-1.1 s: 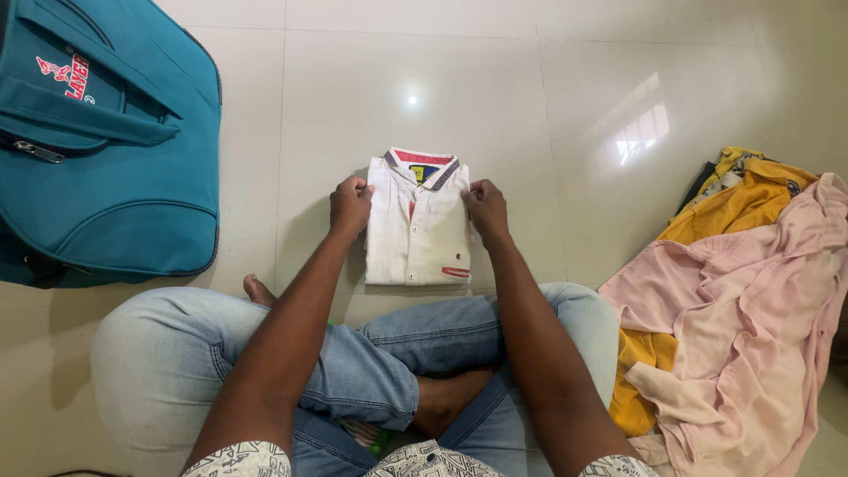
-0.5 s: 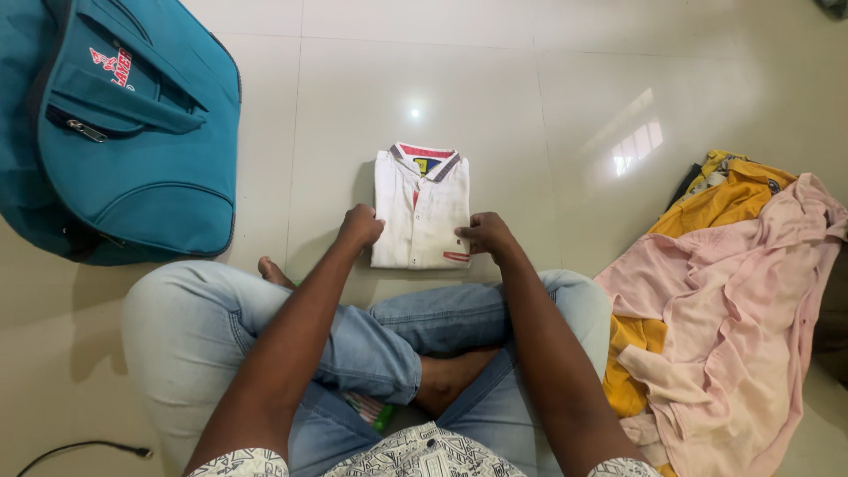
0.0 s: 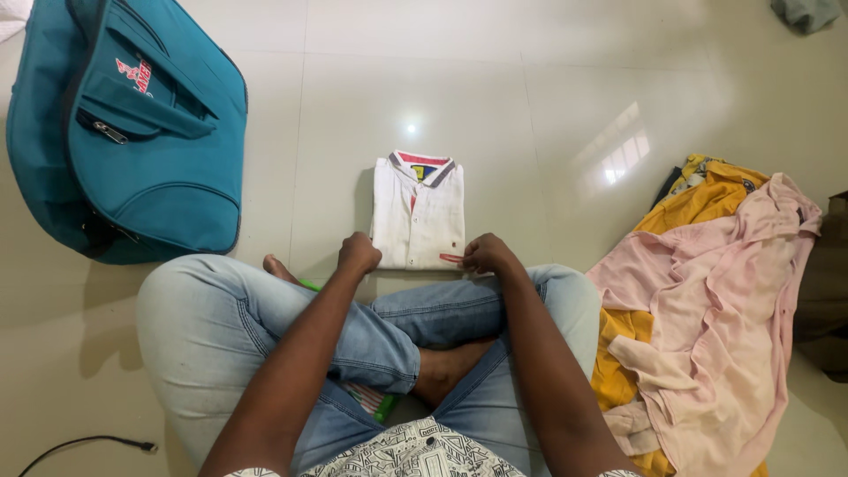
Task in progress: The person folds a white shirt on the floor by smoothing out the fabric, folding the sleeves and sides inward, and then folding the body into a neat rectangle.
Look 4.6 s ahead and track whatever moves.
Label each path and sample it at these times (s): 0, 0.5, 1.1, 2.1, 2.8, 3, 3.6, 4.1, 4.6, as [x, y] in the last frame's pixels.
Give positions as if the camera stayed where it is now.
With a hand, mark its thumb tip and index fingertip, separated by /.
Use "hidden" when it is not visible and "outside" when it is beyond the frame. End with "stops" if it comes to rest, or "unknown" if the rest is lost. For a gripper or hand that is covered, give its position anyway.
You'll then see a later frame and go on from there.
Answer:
white collared shirt: [419, 213] [416, 208] [416, 215] [415, 212] [416, 215] [419, 218] [415, 210] [413, 210] [410, 195]
left hand: [372, 250]/[367, 245] [369, 247]/[368, 243] [370, 250]/[368, 247] [378, 230]/[363, 228] [379, 232]/[369, 227] [386, 222]/[370, 217] [378, 168]/[372, 173] [379, 206]/[370, 208] [374, 199]/[363, 193]
right hand: [464, 260]/[466, 257] [460, 257]/[466, 251] [456, 268]/[463, 262] [448, 244]/[456, 242] [453, 224]/[456, 220] [454, 214]/[462, 214] [450, 171]/[456, 174] [449, 205]/[458, 201] [443, 200]/[454, 191]

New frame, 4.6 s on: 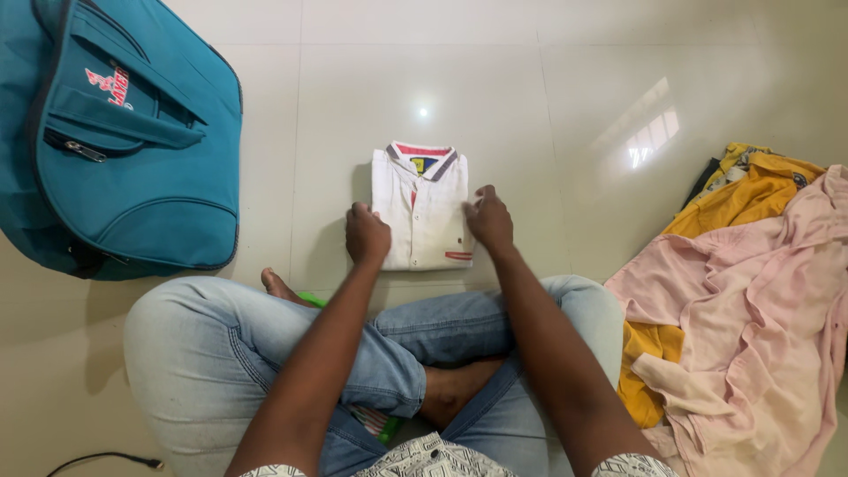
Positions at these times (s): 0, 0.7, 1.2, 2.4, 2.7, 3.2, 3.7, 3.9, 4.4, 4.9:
left hand: [384, 215]/[372, 208] [427, 225]/[404, 191] [402, 201]/[380, 176] [401, 169]/[404, 167] [406, 173]/[410, 167] [405, 167]/[401, 147] [414, 208]/[401, 175] [414, 234]/[398, 206] [409, 230]/[389, 201] [394, 286]/[367, 264]
right hand: [457, 216]/[469, 205] [430, 210]/[451, 178] [433, 203]/[448, 179] [423, 186]/[426, 179] [413, 187]/[419, 180] [416, 188]/[421, 177] [424, 208]/[443, 179] [422, 220]/[440, 189] [423, 256]/[438, 216] [431, 256]/[441, 217]

